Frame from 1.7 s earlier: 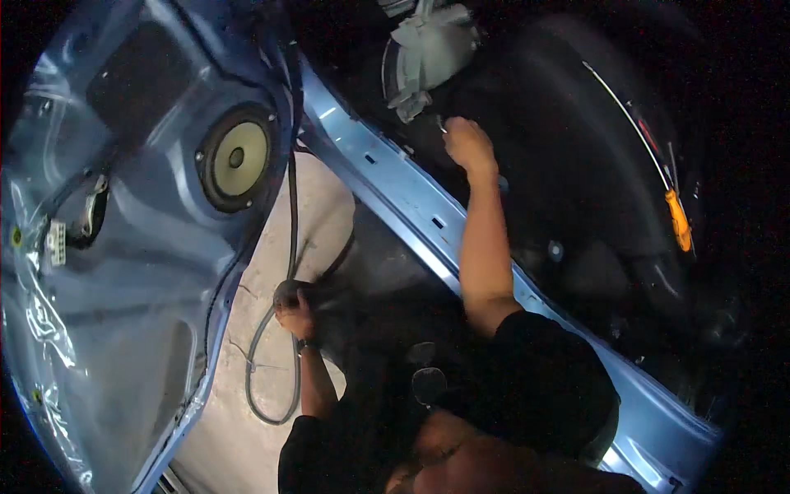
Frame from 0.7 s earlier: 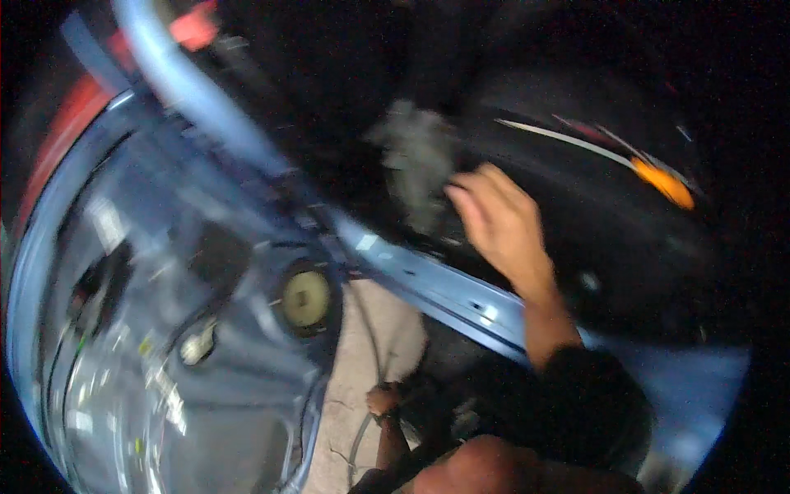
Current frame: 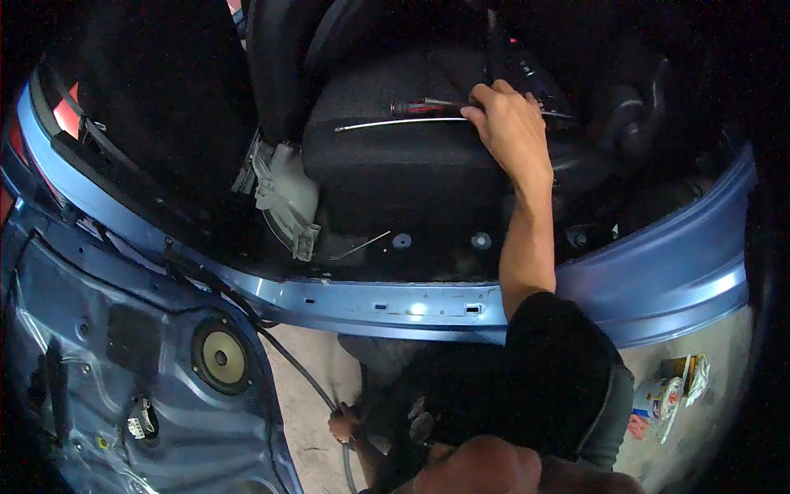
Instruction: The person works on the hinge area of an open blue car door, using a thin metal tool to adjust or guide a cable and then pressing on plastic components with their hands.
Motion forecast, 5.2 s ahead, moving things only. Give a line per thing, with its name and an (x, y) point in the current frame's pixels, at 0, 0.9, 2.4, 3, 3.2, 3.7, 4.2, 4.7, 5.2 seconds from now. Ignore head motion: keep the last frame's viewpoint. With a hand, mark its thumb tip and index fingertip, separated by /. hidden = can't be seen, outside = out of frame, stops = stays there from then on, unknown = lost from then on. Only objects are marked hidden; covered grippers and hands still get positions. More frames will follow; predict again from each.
metal T-handle socket wrench: (525, 109) (500, 52) (263, 248) (222, 252) (221, 244) (228, 235) (213, 233) (224, 241) (216, 246)
left hand: (341, 406)/(339, 414) (342, 404)/(341, 411) (207, 269)/(226, 238) (204, 251)/(208, 241) (205, 247)/(210, 237) (210, 243)/(214, 235) (272, 209)/(241, 195) (260, 254)/(243, 267) (249, 257)/(250, 282)
right hand: (463, 110)/(474, 98) (513, 36)/(498, 47) (310, 271)/(323, 273) (253, 223)/(270, 254) (257, 214)/(268, 248) (258, 210)/(262, 243) (240, 244)/(234, 229) (261, 185)/(234, 214) (260, 178)/(252, 223)

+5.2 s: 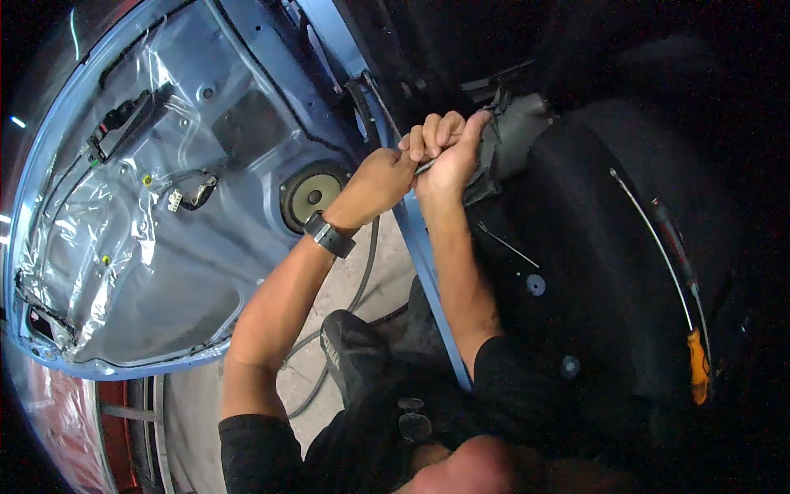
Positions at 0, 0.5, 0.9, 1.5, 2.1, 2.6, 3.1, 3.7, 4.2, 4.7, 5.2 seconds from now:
metal T-handle socket wrench: (395, 128) (390, 122) (393, 125) (392, 143) (399, 143) (402, 150) (405, 178) (398, 183) (399, 176) (401, 183) (408, 192)
left hand: (419, 161)/(402, 178) (410, 145)/(404, 172) (408, 145)/(404, 169) (415, 160)/(417, 184) (425, 184)/(434, 210) (423, 196)/(425, 221) (410, 197)/(412, 230) (407, 206)/(405, 234) (409, 193)/(407, 216) (406, 198)/(406, 232) (422, 195)/(423, 228)
right hand: (490, 114)/(447, 141) (454, 94)/(443, 131) (447, 92)/(440, 126) (458, 106)/(439, 134) (476, 131)/(473, 145) (457, 164)/(468, 173) (418, 221)/(447, 225) (407, 231)/(436, 235) (412, 231)/(438, 238) (407, 231)/(433, 238) (432, 239)/(447, 242)

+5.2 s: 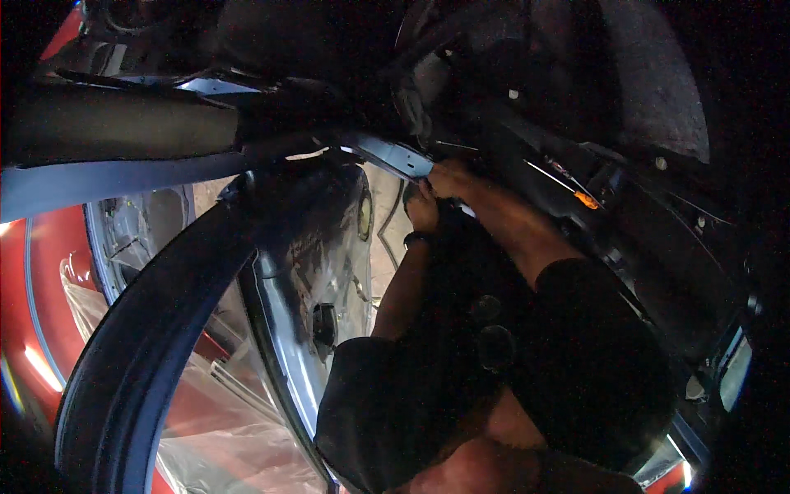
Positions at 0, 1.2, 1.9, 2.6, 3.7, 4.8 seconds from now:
right hand: (436, 190)/(439, 183) (433, 188)/(437, 186) (428, 184)/(435, 160) (432, 174)/(416, 185) (426, 182)/(417, 187) (426, 182)/(421, 188)

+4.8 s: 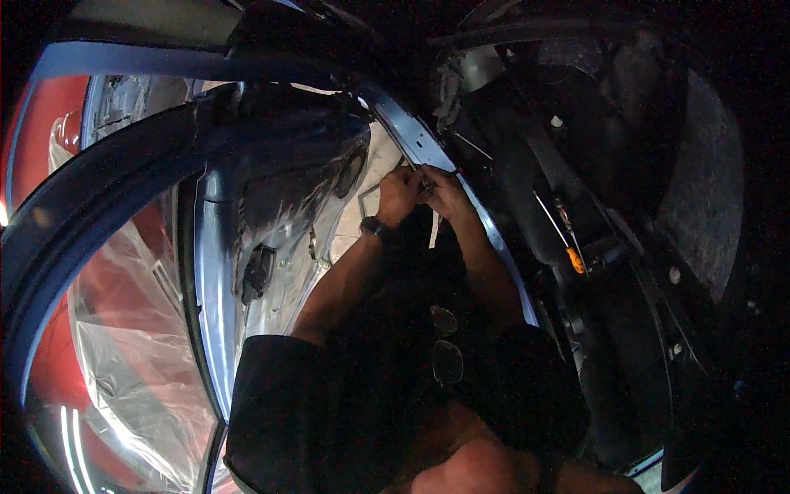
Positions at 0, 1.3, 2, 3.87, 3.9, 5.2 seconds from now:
metal T-handle socket wrench: (401, 151) (403, 152) (400, 159) (405, 150) (406, 151) (436, 163)
left hand: (422, 174)/(416, 181) (434, 188)/(429, 176) (422, 186)/(418, 186) (432, 176)/(428, 172) (433, 175)/(429, 171) (416, 159)/(418, 167)
right hand: (428, 167)/(420, 170) (444, 156)/(417, 161) (431, 166)/(416, 174) (438, 155)/(419, 166) (438, 155)/(419, 165) (503, 193)/(530, 189)

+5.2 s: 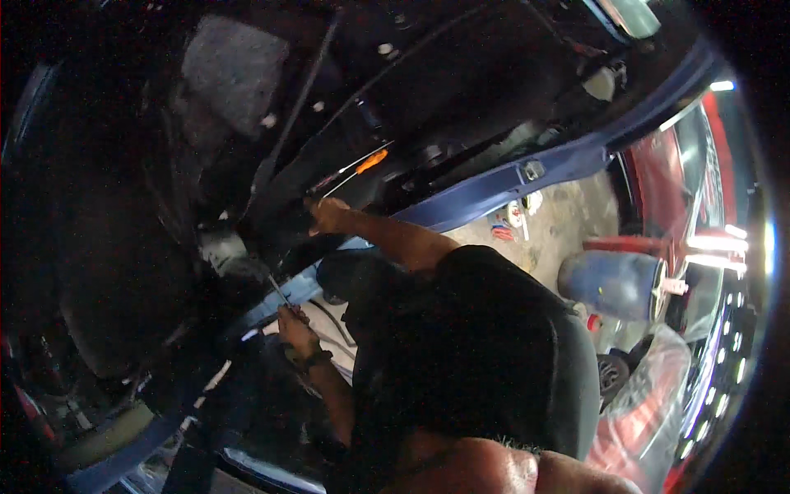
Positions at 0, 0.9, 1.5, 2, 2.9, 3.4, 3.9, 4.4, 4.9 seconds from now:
metal T-handle socket wrench: (281, 294) (281, 296) (266, 318) (275, 313) (269, 311) (267, 312) stops
left hand: (277, 311)/(285, 309) (272, 302)/(283, 300) (281, 306)/(291, 302) (295, 303)/(298, 305) (278, 308)/(284, 303) (276, 302)/(284, 293) (274, 305)/(281, 299) (270, 308)/(281, 294) (268, 305)/(275, 291)
right hand: (305, 236)/(304, 207) (323, 196)/(314, 180) (271, 311)/(263, 300) (303, 292)/(301, 285) (288, 297)/(277, 293) (289, 299)/(283, 292) (290, 298)/(278, 291) (291, 299)/(286, 283) (292, 289)/(287, 274)

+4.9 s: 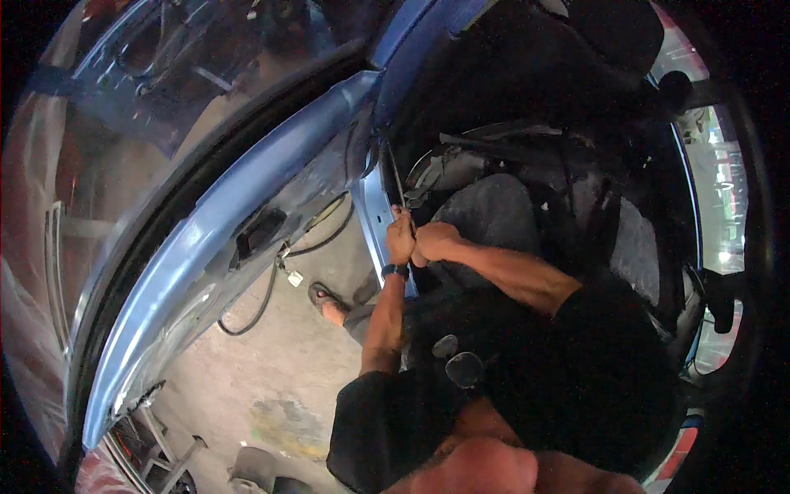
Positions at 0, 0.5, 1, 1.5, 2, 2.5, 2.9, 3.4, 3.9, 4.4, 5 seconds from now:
metal T-handle socket wrench: (400, 200) (404, 199) (407, 194) (406, 196) (399, 202) (401, 206) (401, 205) (398, 200) (384, 200) (381, 204) (392, 194)
left hand: (410, 212)/(413, 223) (407, 211)/(402, 210) (405, 228)/(386, 222) (411, 205)/(408, 211) (411, 218)/(394, 212) (405, 224)/(408, 231) (414, 222)/(388, 220) (429, 224)/(415, 223) (412, 237)/(398, 239) (404, 227)/(395, 236) (410, 223)/(401, 230)
right hand: (421, 246)/(433, 244) (419, 204)/(398, 224) (407, 200)/(398, 210) (410, 201)/(404, 218) (404, 201)/(392, 216) (398, 203)/(400, 218) (398, 231)/(401, 207) (404, 223)/(406, 209) (401, 220)/(403, 210) (393, 220)/(395, 208) (393, 241)/(394, 238)

